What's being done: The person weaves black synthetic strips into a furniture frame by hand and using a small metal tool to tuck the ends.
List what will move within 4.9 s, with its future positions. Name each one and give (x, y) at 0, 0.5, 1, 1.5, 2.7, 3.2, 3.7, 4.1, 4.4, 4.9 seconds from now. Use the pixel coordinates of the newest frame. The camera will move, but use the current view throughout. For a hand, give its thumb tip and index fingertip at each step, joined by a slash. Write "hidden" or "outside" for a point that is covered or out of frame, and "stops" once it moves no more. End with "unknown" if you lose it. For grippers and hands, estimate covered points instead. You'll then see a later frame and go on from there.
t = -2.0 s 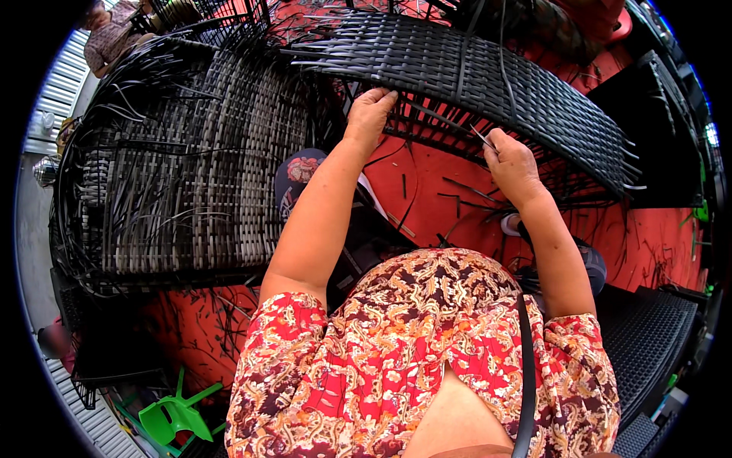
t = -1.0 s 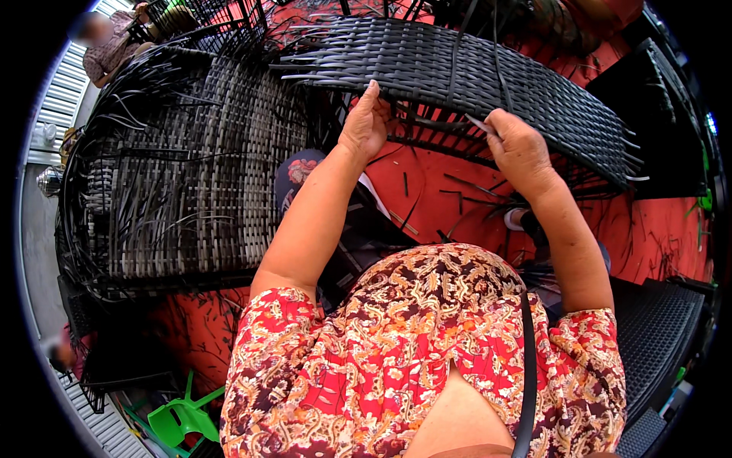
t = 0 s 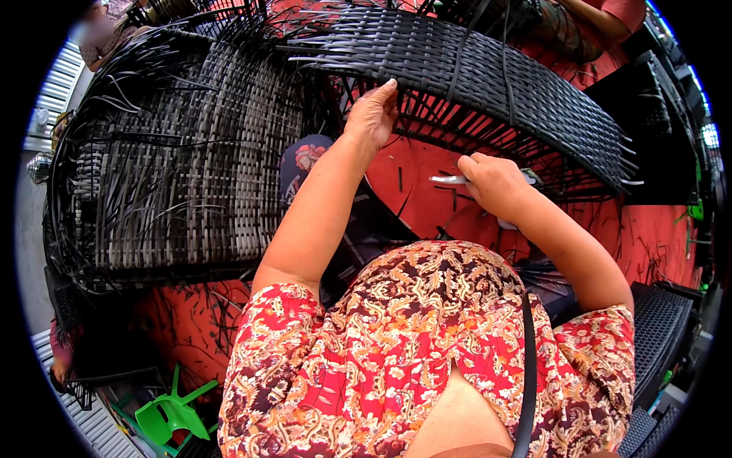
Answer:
small metal weaving tool: (467, 180) (443, 117) (434, 111) (451, 71) (460, 135) (446, 124) (445, 123) (450, 130) (481, 137) (483, 134)
black synthetic strip: (429, 128) (412, 104) (413, 100) (419, 88) (428, 139) (416, 125) (428, 117) (435, 126) (410, 109) (417, 95)
left hand: (391, 80)/(395, 85) (399, 94)/(395, 92) (401, 95)/(404, 90) (394, 84)/(401, 92) (415, 153)/(415, 149) (407, 118)/(405, 117) (421, 118)/(426, 115) (424, 126)/(433, 122) (404, 113)/(404, 105) (412, 95)/(415, 85)
right hand: (469, 184)/(469, 173) (426, 120)/(430, 120) (434, 106)/(433, 100) (444, 83)/(448, 86) (444, 131)/(440, 115) (431, 124)/(430, 106) (440, 118)/(435, 104) (452, 132)/(454, 131) (467, 142)/(472, 149) (469, 139)/(475, 148)

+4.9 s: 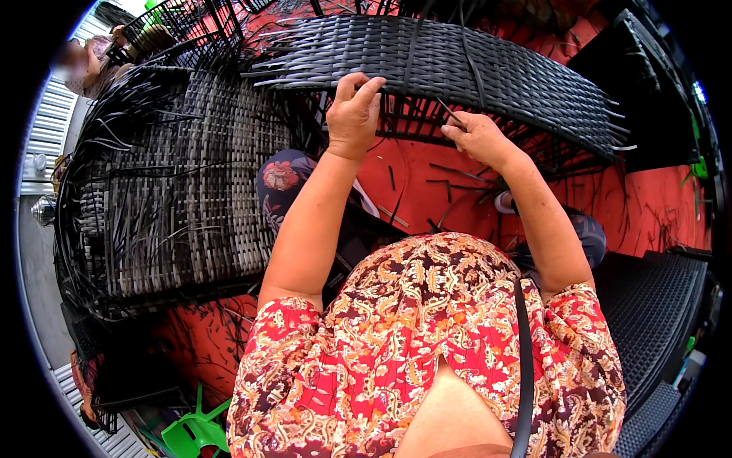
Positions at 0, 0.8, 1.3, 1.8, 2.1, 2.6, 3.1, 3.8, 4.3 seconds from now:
small metal weaving tool: (457, 121) (440, 121) (429, 125) (458, 114) (474, 89) (491, 76) (504, 79) (472, 130) (450, 127)
black synthetic strip: (384, 94) (397, 100) (396, 106) (421, 112) (428, 100) (433, 93) (441, 94) (427, 140) (420, 133)
left hand: (380, 95)/(381, 84) (370, 95)/(386, 88) (382, 93)/(374, 93) (386, 81)/(379, 79) (373, 66)/(360, 49) (369, 63)/(356, 45) (368, 65)/(356, 46) (410, 141)/(414, 131) (409, 140)/(411, 133)
right hand: (444, 129)/(452, 137) (430, 125)/(431, 126) (425, 127)/(429, 128) (448, 121)/(454, 129) (453, 99)/(458, 107) (473, 84)/(480, 91) (484, 88)/(492, 96) (449, 132)/(443, 131) (435, 129)/(429, 118)

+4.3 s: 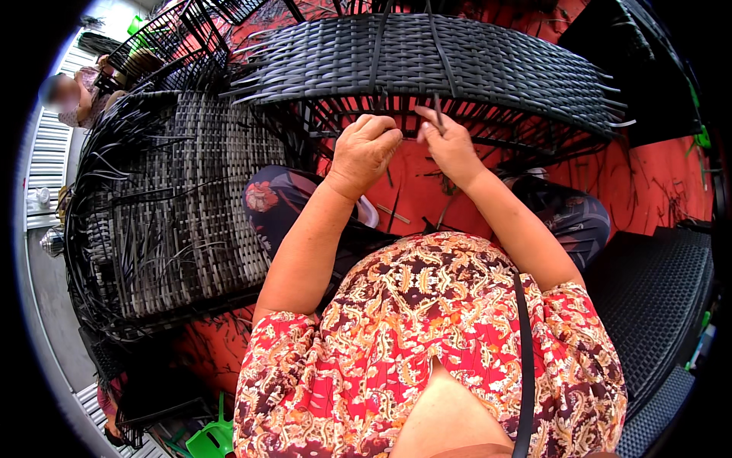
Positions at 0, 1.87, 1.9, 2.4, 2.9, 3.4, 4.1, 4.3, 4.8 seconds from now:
small metal weaving tool: (440, 123) (442, 119) (442, 119) (436, 116) (427, 119) (446, 92) (478, 78) (476, 76) (484, 79)
black synthetic strip: (408, 133) (386, 112) (387, 111) (388, 95) (391, 101) (412, 97) (430, 85) (431, 86) (442, 86)
left hand: (398, 141)/(399, 134) (384, 114)/(385, 103) (384, 113)/(385, 100) (370, 90)/(381, 87) (362, 95)/(360, 94) (372, 86)/(365, 87) (389, 78)/(382, 73) (388, 76)/(380, 66) (415, 78)/(419, 65)
right hand: (425, 127)/(417, 115) (438, 128)/(439, 127) (437, 128)/(438, 127) (429, 122)/(428, 124) (430, 124)/(431, 124) (446, 95)/(448, 96) (472, 80)/(478, 81) (471, 79)/(477, 82) (470, 84)/(473, 86)

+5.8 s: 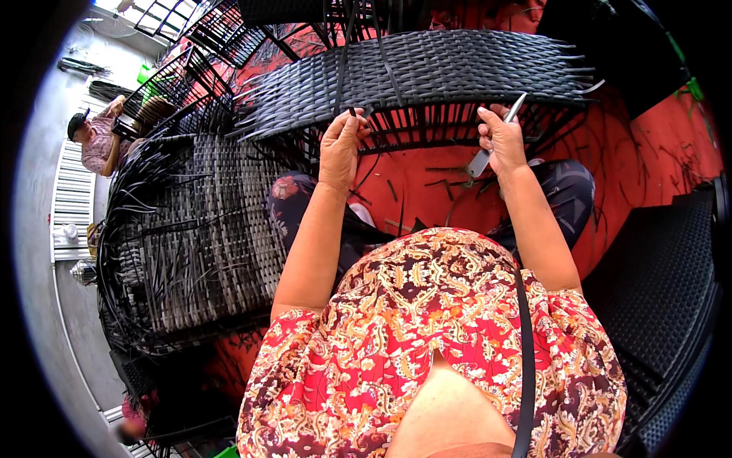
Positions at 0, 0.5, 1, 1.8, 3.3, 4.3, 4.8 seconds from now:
small metal weaving tool: (499, 135) (519, 141) (519, 133) (540, 188) (435, 156) (459, 138) (445, 133)
black synthetic strip: (357, 113) (372, 121) (364, 118) (379, 153) (420, 152) (417, 146) (422, 136)
black woven furniture frame: (412, 85) (415, 86) (409, 85) (419, 119) stops
left hand: (351, 118)/(358, 114) (364, 120)/(372, 123) (358, 116)/(365, 119) (368, 162)/(375, 162) (413, 155)/(413, 151) (403, 147)/(406, 139) (404, 128)/(397, 122)
right hand: (483, 109)/(489, 108) (527, 101)/(524, 107) (522, 93)/(519, 104) (538, 160)/(536, 151) (432, 155)/(433, 154) (452, 146)/(454, 145) (438, 140)/(451, 139)

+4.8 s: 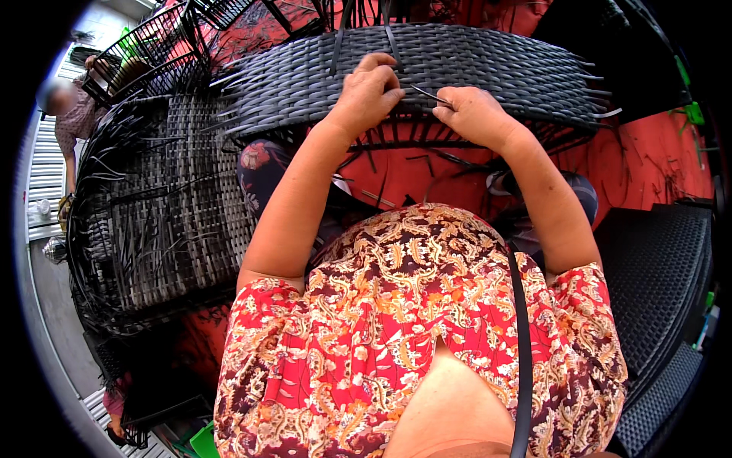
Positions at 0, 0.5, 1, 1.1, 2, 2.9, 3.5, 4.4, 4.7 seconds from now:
small metal weaving tool: (444, 103) (510, 92) (523, 141) (491, 173) (451, 134) (464, 128) (484, 138) (487, 127) (484, 114)
black synthetic strip: (419, 103) (452, 111) (481, 129) (479, 152) (420, 141) (438, 127) (429, 131) (444, 111) (451, 108)
left hand: (399, 94)/(392, 86) (395, 91)/(384, 62) (440, 119)/(448, 93) (466, 157)/(482, 143) (409, 151)/(408, 144) (425, 133)/(424, 133) (410, 141)/(424, 130) (409, 106)/(421, 101) (409, 106)/(423, 100)
right hand: (436, 109)/(449, 109) (495, 109)/(507, 113) (511, 145)/(523, 147) (484, 171)/(497, 171) (433, 139)/(425, 124) (444, 132)/(437, 124) (474, 139)/(472, 138) (473, 130)/(477, 128) (481, 114)/(488, 112)

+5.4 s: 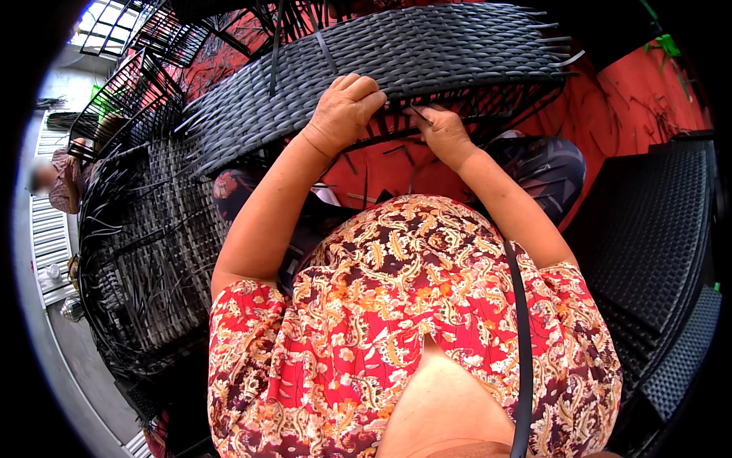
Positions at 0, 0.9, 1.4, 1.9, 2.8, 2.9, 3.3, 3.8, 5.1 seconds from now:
small metal weaving tool: (426, 119) (436, 110) (411, 128) (428, 117) (452, 51) (455, 49) (457, 46) (441, 108) (440, 106)
black synthetic strip: (397, 105) (398, 105) (390, 110) (396, 114) (411, 84) (417, 82) (426, 73) (419, 112) hidden
left hand: (374, 110)/(382, 100) (386, 98)/(370, 100) (379, 110)/(374, 105) (383, 102)/(368, 98) (374, 99)/(366, 92) (375, 98)/(367, 90) (414, 79)/(417, 69) (411, 118)/(411, 115) (414, 112)/(413, 105)
right hand: (415, 121)/(406, 110) (419, 117)/(412, 115) (411, 127)/(397, 108) (416, 124)/(409, 120) (432, 67)/(445, 74) (439, 67)/(453, 72) (432, 64)/(446, 71) (424, 111)/(414, 100) (427, 109)/(423, 102)

